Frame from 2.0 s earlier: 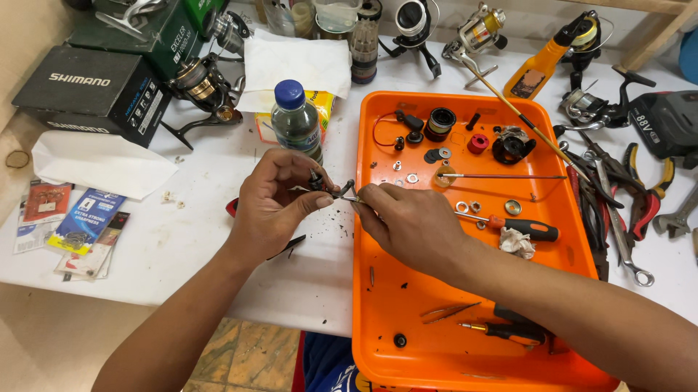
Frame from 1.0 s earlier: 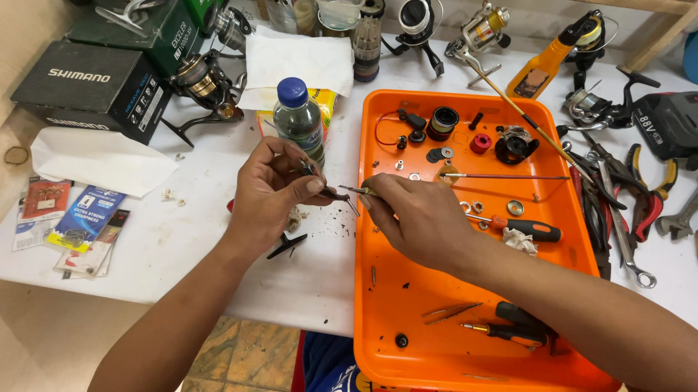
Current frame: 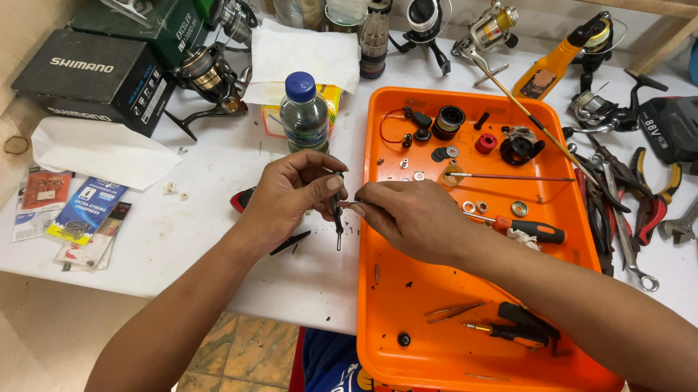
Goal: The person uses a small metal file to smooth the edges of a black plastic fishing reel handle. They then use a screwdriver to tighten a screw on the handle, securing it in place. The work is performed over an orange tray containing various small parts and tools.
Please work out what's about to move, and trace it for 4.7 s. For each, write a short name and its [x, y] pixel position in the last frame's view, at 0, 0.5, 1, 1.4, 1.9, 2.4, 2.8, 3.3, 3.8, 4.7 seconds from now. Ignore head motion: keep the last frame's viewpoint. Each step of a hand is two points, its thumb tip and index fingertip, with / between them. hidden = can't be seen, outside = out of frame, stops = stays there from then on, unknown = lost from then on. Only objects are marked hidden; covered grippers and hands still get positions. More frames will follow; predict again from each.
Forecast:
yellow utility knife: [376, 205] [376, 202] [372, 220] [372, 212] [371, 214] [371, 219] [370, 218] [372, 216] [373, 225] [375, 213]
left hand: [343, 179]/[344, 167] [340, 179]/[343, 167] [336, 174]/[340, 165] [338, 174]/[342, 166] [336, 172]/[340, 164] [333, 168]/[335, 163] [332, 168]/[333, 164] [330, 168]/[334, 164] [332, 171]/[339, 167] [334, 163]/[329, 163]
right hand: [359, 204]/[365, 207] [361, 199]/[363, 201] [353, 218]/[360, 219] [356, 210]/[362, 210] [357, 212]/[361, 210] [356, 217]/[361, 215] [356, 219]/[361, 217] [358, 214]/[363, 215] [356, 220]/[363, 221] [358, 211]/[363, 211]

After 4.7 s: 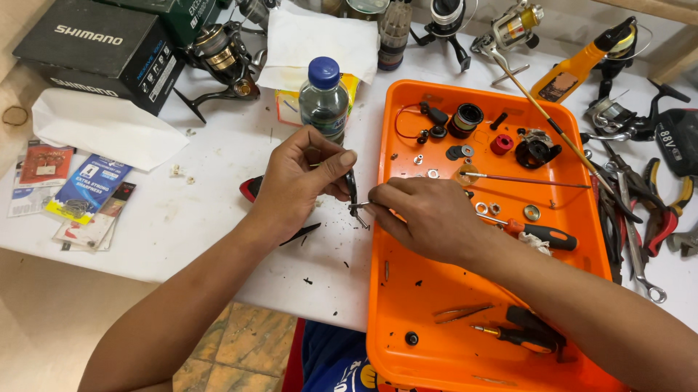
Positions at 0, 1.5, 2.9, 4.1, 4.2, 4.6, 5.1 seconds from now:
black fishing reel handle: [351, 189] [346, 193] [337, 218] stops
yellow utility knife: [390, 208] [401, 177] [413, 199] [405, 208] [405, 210] [408, 207] [412, 203]
left hand: [352, 155]/[345, 154] [343, 197]/[339, 177] [360, 214]/[349, 238] [367, 233]/[356, 231] [367, 234]/[356, 232] [354, 217]/[354, 229] [361, 220]/[356, 231]
right hand: [372, 205]/[377, 205] [385, 181]/[388, 183] [378, 209]/[373, 189] [373, 218]/[369, 199] [371, 222]/[367, 202] [374, 217]/[369, 196] [374, 212]/[373, 193]

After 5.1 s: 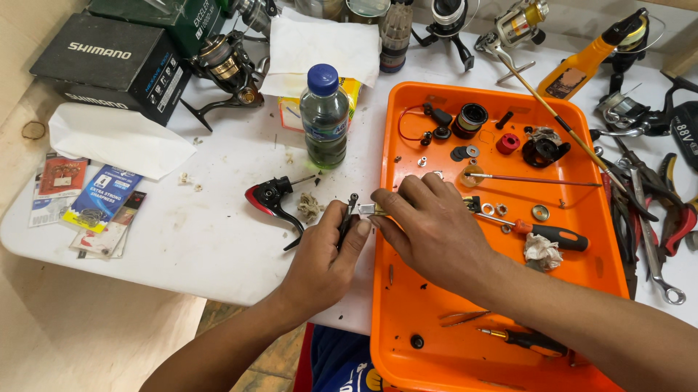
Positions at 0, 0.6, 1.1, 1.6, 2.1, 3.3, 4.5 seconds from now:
black fishing reel handle: [345, 225] [344, 223] [346, 221] [344, 215] [360, 223] [361, 215] [345, 219]
yellow utility knife: [414, 207] [409, 210] [418, 201] [414, 195] [403, 204] [403, 186] [420, 197]
left hand: [364, 224]/[359, 236] [357, 224]/[358, 236] [358, 222]/[359, 238] [353, 229]/[363, 229] [366, 250]/[366, 239] [366, 232]/[366, 228] [355, 220]/[369, 233]
right hand: [377, 216]/[375, 198] [375, 220]/[369, 200] [381, 208]/[382, 190] [382, 206]/[381, 181] [376, 205]/[376, 201] [370, 202]/[371, 197] [380, 218]/[362, 194]

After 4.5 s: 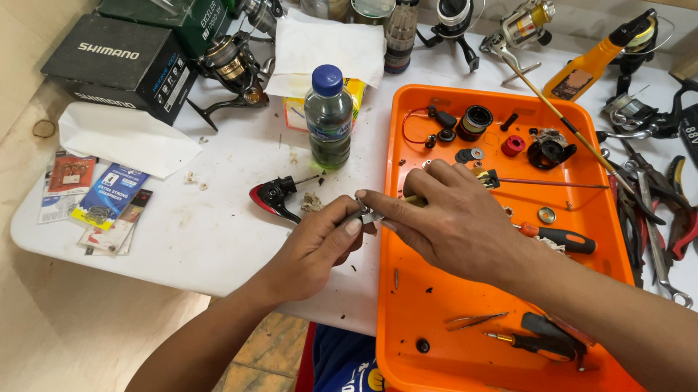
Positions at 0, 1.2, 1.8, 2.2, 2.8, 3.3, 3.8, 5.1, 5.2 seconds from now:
black fishing reel handle: [348, 220] [345, 228] [344, 231] [345, 231] [345, 227] [355, 229] [410, 225] [468, 257] [468, 258]
yellow utility knife: [423, 198] [428, 205] [426, 211] [424, 213] [425, 211] [430, 209] [503, 222] [561, 244] [550, 244]
left hand: [359, 221]/[372, 233] [372, 230]/[347, 246] [380, 238]/[350, 248] [379, 241]/[352, 248] [380, 237]/[347, 243] [378, 232]/[355, 239] [435, 237]/[399, 242] [494, 248]/[489, 280] [492, 251]/[482, 280]
right hand: [383, 219]/[365, 195] [385, 217]/[366, 199] [388, 226]/[368, 208] [389, 230]/[368, 210] [386, 227]/[368, 202] [391, 224]/[375, 199] [443, 225]/[432, 200] [513, 242]/[514, 247] [508, 249]/[500, 241]

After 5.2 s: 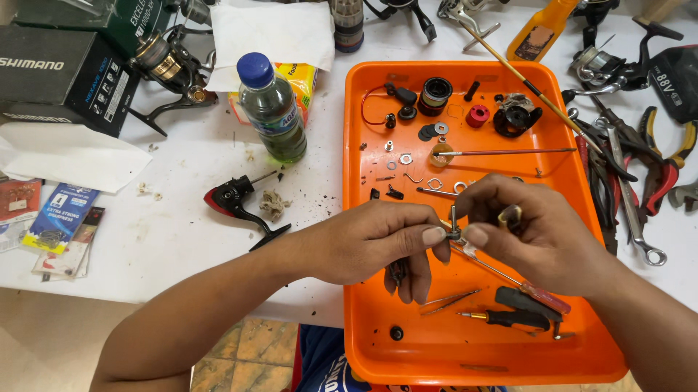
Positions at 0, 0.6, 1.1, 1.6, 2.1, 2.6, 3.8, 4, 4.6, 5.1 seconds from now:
black fishing reel handle: [420, 242] [425, 221] [418, 223] [425, 220] [421, 220] [431, 222] [430, 208] stops
yellow utility knife: [508, 217] [515, 223] [516, 240] [519, 219] [520, 212] [521, 210] [484, 234] [485, 234] [488, 235] [484, 241]
left hand: [441, 233]/[438, 262] [426, 234]/[435, 212] [426, 236]/[434, 221] [422, 229]/[430, 210] [433, 246]/[436, 212] [418, 229]/[442, 218] [428, 249]/[432, 214] [429, 252]/[435, 218] stops
right hand: [465, 226]/[459, 218] [471, 222]/[470, 220] [466, 232]/[468, 220] [467, 218]/[472, 217] [467, 210]/[473, 216] [469, 208]/[471, 210] [454, 231]/[453, 225] [455, 235]/[454, 231] [466, 230]/[464, 223] [458, 236]/[460, 232]

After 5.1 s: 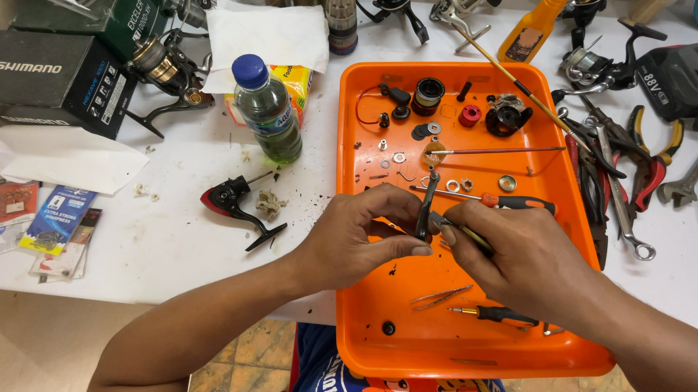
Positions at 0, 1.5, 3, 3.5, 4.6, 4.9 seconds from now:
yellow utility knife: [476, 238] [477, 236] [492, 213] [481, 221] stops
left hand: [425, 250]/[425, 218] [415, 236]/[437, 202] [414, 235]/[433, 188] [413, 234]/[436, 190] [415, 234]/[432, 188] [418, 235]/[432, 189]
right hand: [450, 235]/[452, 231] [446, 228]/[456, 235] [465, 200]/[458, 196] [453, 211]/[459, 220] [445, 217]/[449, 218] [451, 216]/[453, 219]

